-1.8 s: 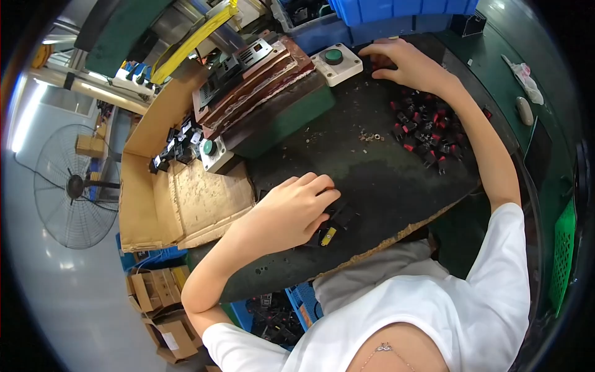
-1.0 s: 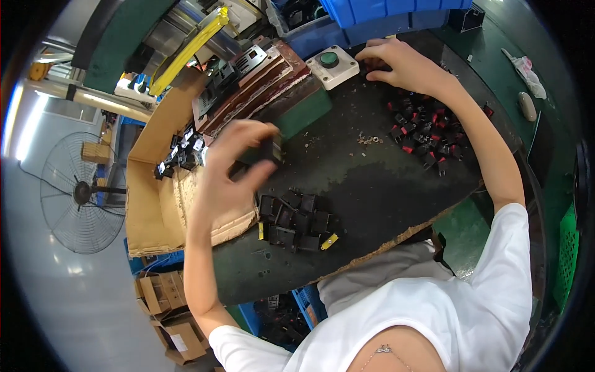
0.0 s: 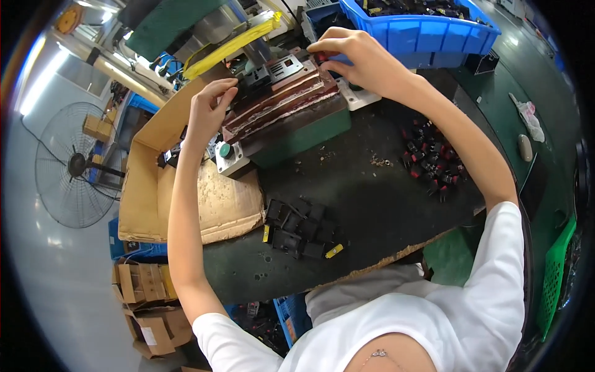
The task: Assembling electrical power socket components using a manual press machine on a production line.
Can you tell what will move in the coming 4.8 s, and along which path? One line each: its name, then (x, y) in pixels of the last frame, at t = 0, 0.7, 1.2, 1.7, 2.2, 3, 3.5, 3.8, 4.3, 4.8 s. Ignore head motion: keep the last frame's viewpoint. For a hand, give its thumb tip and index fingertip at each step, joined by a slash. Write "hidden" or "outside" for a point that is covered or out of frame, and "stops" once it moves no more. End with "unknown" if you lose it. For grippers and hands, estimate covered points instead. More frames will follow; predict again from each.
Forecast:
black faceplate with socket: (268, 77) (268, 77) (268, 77) (268, 77) (268, 77) (268, 77) (250, 84) (259, 137) (298, 178) (282, 178)
small black fuse holder: (236, 89) (226, 95) (239, 91) (239, 91) (239, 91) (239, 91) (252, 124) (261, 148) (279, 191) (257, 190)
red rocker switch: (321, 58) (289, 59) (292, 60) (292, 60) (292, 60) (292, 60) hidden hidden hidden (317, 141)
left hand: (234, 91)/(234, 82) (219, 103)/(217, 93) (222, 159)/(221, 156) (225, 155)/(224, 153) (225, 155)/(225, 154) (215, 170)/(204, 156) (228, 172)/(217, 157) (237, 173)/(231, 168) (287, 204)/(278, 204) (252, 200)/(253, 184)
right hand: (326, 63)/(310, 45) (292, 58)/(291, 52) (296, 47)/(294, 40) (365, 82)/(373, 76) (365, 84)/(373, 82) (331, 85)/(346, 80) (256, 93)/(242, 77) (277, 152)/(238, 133) (302, 203)/(286, 185) (311, 167)/(296, 127)

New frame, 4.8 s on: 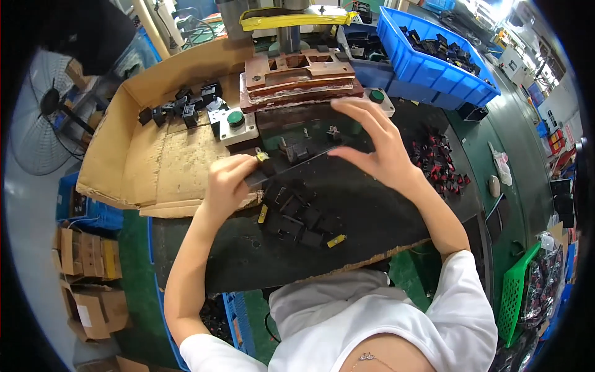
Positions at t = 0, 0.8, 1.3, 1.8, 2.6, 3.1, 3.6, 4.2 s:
black faceplate with socket: (296, 160) (291, 153) (304, 150) (291, 147) (278, 157) (278, 159) (187, 175) hidden
small black fuse holder: (266, 165) (254, 158) (267, 149) (256, 138) (241, 152) (240, 153) hidden hidden
red rocker switch: (334, 135) (329, 136) (342, 143) (334, 146) (321, 159) (320, 160) (246, 141) hidden
left hand: (252, 176)/(260, 159) (252, 169)/(261, 153) (245, 144)/(263, 179) (241, 147)/(266, 179) (287, 169)/(293, 183) (289, 171)/(291, 188) (204, 196)/(221, 195) (122, 306)/(124, 282)
right hand: (335, 154)/(339, 113) (335, 150)/(338, 134) (343, 131)/(364, 153) (340, 132)/(347, 157) (343, 138)/(332, 173) (344, 135)/(335, 174) (348, 132)/(335, 177) (332, 152)/(325, 172)

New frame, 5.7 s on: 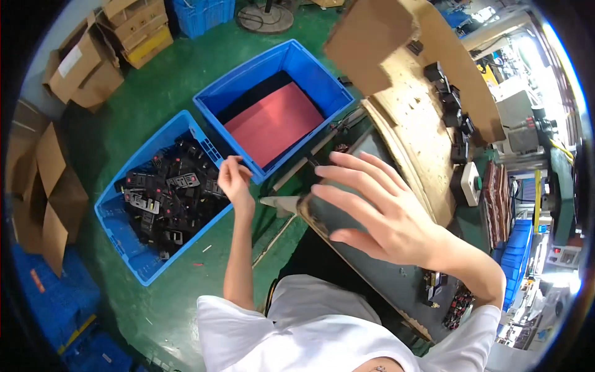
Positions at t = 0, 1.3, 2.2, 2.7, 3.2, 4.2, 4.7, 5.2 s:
red separator sheet: (274, 124) (273, 123) (156, 77) (547, 132) (532, 330) (516, 338) hidden hidden
left hand: (228, 158)/(241, 160) (262, 148)/(253, 157) (161, 147)/(145, 138) (448, 220)/(447, 186) (384, 344)/(447, 301) (193, 190)/(185, 174) (254, 139)/(256, 136) (257, 149)/(247, 155)
right hand: (336, 233)/(325, 192) (307, 213)/(312, 212) (286, 211)/(293, 205) (548, 175)/(427, 113) unknown

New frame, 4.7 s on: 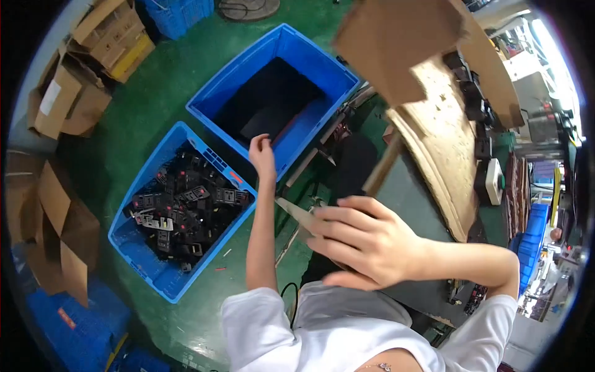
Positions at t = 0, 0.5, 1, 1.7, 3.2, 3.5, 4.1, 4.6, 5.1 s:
stack of black faceplates: (270, 119) (270, 119) (270, 119) (268, 121) (267, 117) (261, 109) (259, 100) (469, 275) (525, 241)
left hand: (263, 137)/(265, 134) (267, 143)/(258, 150) (253, 143)/(252, 148) (253, 141)/(253, 141) (255, 128)/(258, 133) (259, 112)/(265, 115) (192, 121)/(225, 113) (97, 238)/(295, 301) (535, 221)/(509, 279)
right hand: (324, 279)/(318, 241) (349, 284)/(337, 252) (355, 232)/(349, 217) (343, 210)/(343, 205) (343, 238)/(340, 233) (343, 260)/(339, 249) (319, 245)/(320, 232) (432, 255)/(519, 181) (491, 246)/(519, 211)

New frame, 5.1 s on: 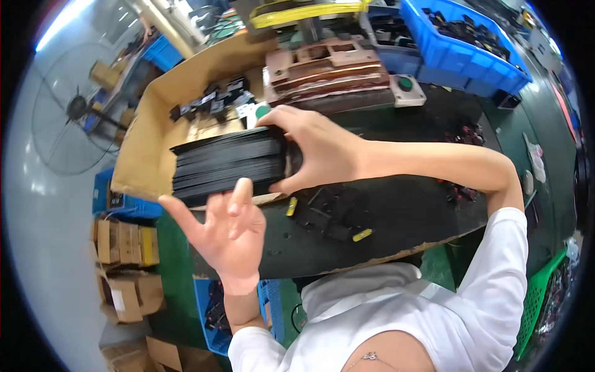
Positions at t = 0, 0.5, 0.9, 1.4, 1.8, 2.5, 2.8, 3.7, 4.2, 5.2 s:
stack of black faceplates: (231, 164) (331, 131) (342, 145) (339, 144) (335, 145) (339, 148) (340, 147) (338, 146) (339, 145) (348, 138)
left hand: (160, 201)/(213, 229) (305, 130)/(334, 128) (333, 155)/(349, 142) (306, 220)/(298, 188) (315, 186)/(289, 146) (339, 245)/(310, 196) (339, 251)/(318, 212) (316, 177)/(288, 135) (315, 174)/(293, 139) (306, 133)/(281, 156)
right hand: (279, 180)/(259, 123) (371, 156)/(362, 106) (378, 163)/(366, 116) (379, 161)/(373, 114) (380, 161)/(382, 117) (384, 162)/(386, 120) (385, 159)/(387, 120) (378, 163)/(378, 122) (377, 164)/(376, 121) (400, 157)/(419, 145)

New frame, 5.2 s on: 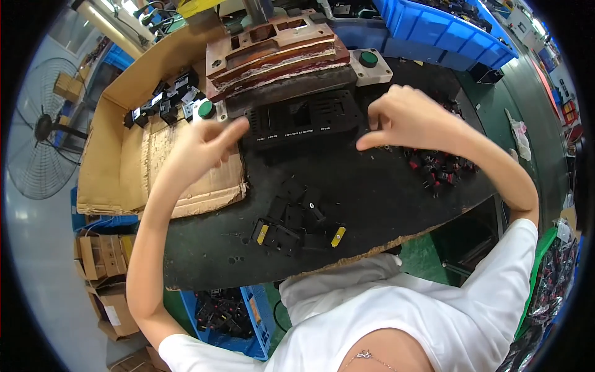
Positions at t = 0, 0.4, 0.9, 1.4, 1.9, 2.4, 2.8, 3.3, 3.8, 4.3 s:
black faceplate with cutouts: (302, 116) (299, 119) (296, 116) (285, 118) (283, 126) (253, 42) (277, 34) stops
black socket module: hidden hidden hidden hidden (183, 99) (160, 108) (218, 49) (260, 29) (257, 41) (262, 35)
red rocker switch: hidden hidden hidden hidden hidden hidden hidden (434, 116) (419, 114) (402, 69)
left hand: (251, 127)/(230, 154) (276, 164)/(256, 162) (275, 149)/(241, 132) (174, 105)/(169, 119) (183, 106)/(174, 99) (166, 110)/(152, 102) (209, 63)/(200, 44) (257, 30)/(256, 15) (275, 49)/(264, 36) (297, 197)/(291, 174)
right hand: (365, 142)/(387, 126) (343, 145)/(364, 126) (344, 139)/(362, 112) (320, 141)/(313, 112) (309, 140)/(305, 127) (274, 36)/(274, 29) (387, 60)/(386, 54) (434, 117)/(429, 110) (423, 121)/(421, 113) (399, 73)/(387, 62)

